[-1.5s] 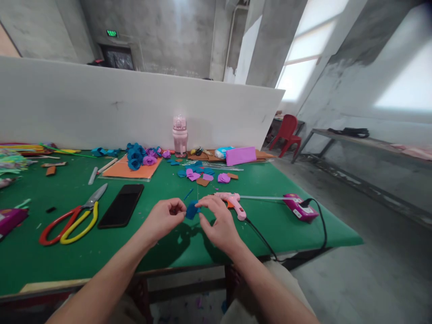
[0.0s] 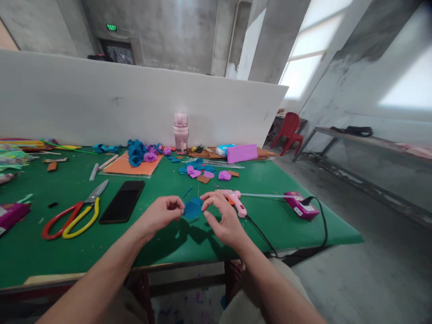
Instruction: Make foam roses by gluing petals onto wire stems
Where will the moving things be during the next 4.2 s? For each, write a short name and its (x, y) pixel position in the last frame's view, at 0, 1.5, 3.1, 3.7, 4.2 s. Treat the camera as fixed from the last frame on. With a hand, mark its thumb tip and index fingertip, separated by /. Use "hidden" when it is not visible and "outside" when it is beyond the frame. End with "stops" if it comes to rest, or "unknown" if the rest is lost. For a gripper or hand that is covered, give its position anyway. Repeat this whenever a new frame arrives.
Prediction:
blue foam petal: (193, 210) (203, 199) (214, 193) (207, 198) (211, 193)
wire stem with blue tip: (184, 197) (184, 192) (171, 213) stops
left hand: (186, 212)/(184, 213) (196, 203)/(195, 196) (162, 200)/(162, 201) (85, 210)/(76, 211) unknown
right hand: (208, 213)/(204, 212) (203, 203)/(205, 201) (213, 194)/(218, 196) (208, 199)/(213, 200) (212, 197)/(215, 198)

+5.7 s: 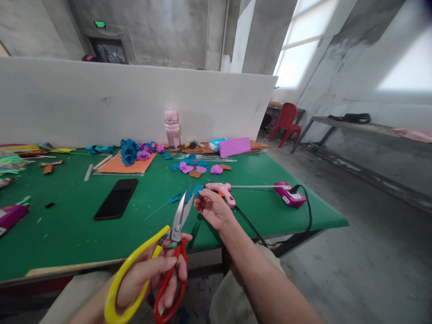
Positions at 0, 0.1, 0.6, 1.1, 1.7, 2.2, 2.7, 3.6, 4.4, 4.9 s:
left hand: (176, 256)/(190, 237) (176, 255)/(191, 235) (176, 257)/(191, 234) (175, 256)/(191, 238) (179, 250)/(189, 222) (177, 247)/(188, 230) (167, 261)/(183, 235) (171, 267)/(185, 236) (172, 268)/(187, 242) (173, 267)/(188, 238)

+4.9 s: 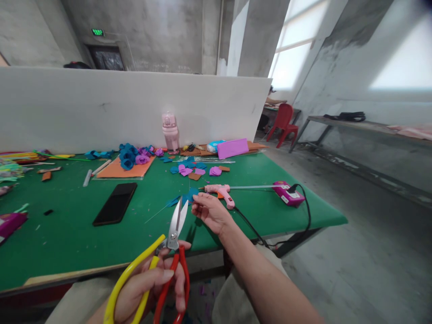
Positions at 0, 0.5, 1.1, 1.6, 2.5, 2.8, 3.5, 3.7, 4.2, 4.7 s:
red and yellow handled scissors: (161, 265) (160, 261) (161, 261) (164, 261) (168, 255) (111, 227) (67, 236) (51, 240) stops
blue foam petal: (193, 193) (189, 198) (189, 196) (191, 195) (189, 200) (192, 197) (185, 201) (184, 200) (189, 197) (180, 204)
left hand: (173, 271)/(188, 241) (171, 263)/(186, 236) (173, 263)/(187, 237) (177, 262)/(190, 235) (181, 248)/(194, 229) (128, 225)/(129, 213) unknown
right hand: (193, 197)/(199, 199) (190, 201)/(196, 203) (191, 199)/(196, 202) (192, 199)/(198, 201) (189, 204)/(195, 206) (192, 201)/(198, 203) (185, 205)/(189, 208) (185, 203)/(190, 206) (190, 199)/(192, 202) (181, 206)/(183, 209)

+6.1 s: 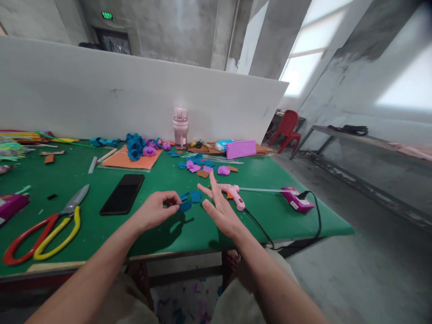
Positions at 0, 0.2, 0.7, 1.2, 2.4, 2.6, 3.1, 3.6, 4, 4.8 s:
blue foam petal: (186, 205) (188, 203) (193, 208) (205, 194) (197, 193) (198, 192) (202, 188) (215, 183) (198, 194) (187, 215)
wire stem with blue tip: hidden hidden hidden (173, 199) (183, 171) (183, 170) (187, 180) (182, 176) (187, 183) (184, 188)
left hand: (178, 207)/(180, 209) (182, 204)/(184, 206) (186, 216)/(188, 217) (172, 196)/(173, 199) (181, 183)/(180, 185) (185, 181)/(183, 183) (188, 192)/(187, 195) (187, 188)/(183, 190) (198, 199)/(194, 201) (191, 207)/(187, 209)
right hand: (202, 202)/(210, 173) (198, 209)/(197, 184) (195, 220)/(191, 208) (210, 193)/(208, 195) (201, 198)/(196, 198) (201, 199)/(196, 199) (207, 189)/(206, 189) (217, 184)/(218, 187) (197, 202)/(198, 205) (236, 197)/(241, 201)

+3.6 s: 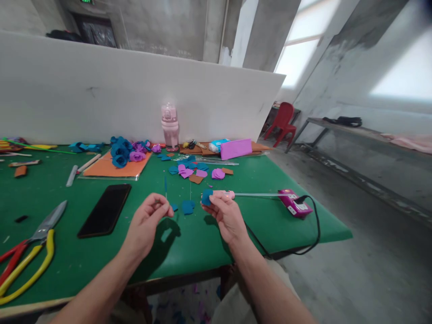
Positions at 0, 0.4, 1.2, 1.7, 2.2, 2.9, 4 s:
pink hot glue gun: (226, 195) (226, 195) (225, 199) (227, 207) (206, 226) (197, 228) (196, 227)
blue foam petal: (207, 197) (188, 211) (176, 234) stops
wire stem with blue tip: (167, 195) (173, 201) (173, 205) hidden hidden hidden hidden
left hand: (174, 206)/(170, 209) (187, 217)/(183, 218) (180, 226)/(176, 228) (174, 229)/(173, 231) stops
right hand: (208, 198)/(210, 201) (186, 221)/(187, 223) (231, 206)/(236, 210) (229, 217)/(221, 213) (208, 238)/(205, 234) (200, 242)/(199, 242) (199, 242)/(199, 242)

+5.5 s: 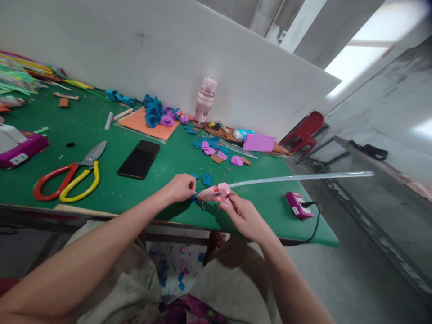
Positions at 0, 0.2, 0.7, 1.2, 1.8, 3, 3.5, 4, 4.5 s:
pink hot glue gun: (218, 193) (218, 194) (221, 193) (221, 193) (222, 193) (219, 195) (221, 194) (227, 193) (243, 184)
right hand: (223, 204)/(220, 205) (224, 203)/(221, 206) (225, 203)/(222, 205) (225, 203)/(224, 205) (226, 203)/(224, 204) (223, 206)/(219, 204) (226, 205)/(222, 204) (229, 203)/(226, 202) (243, 188)/(241, 188)

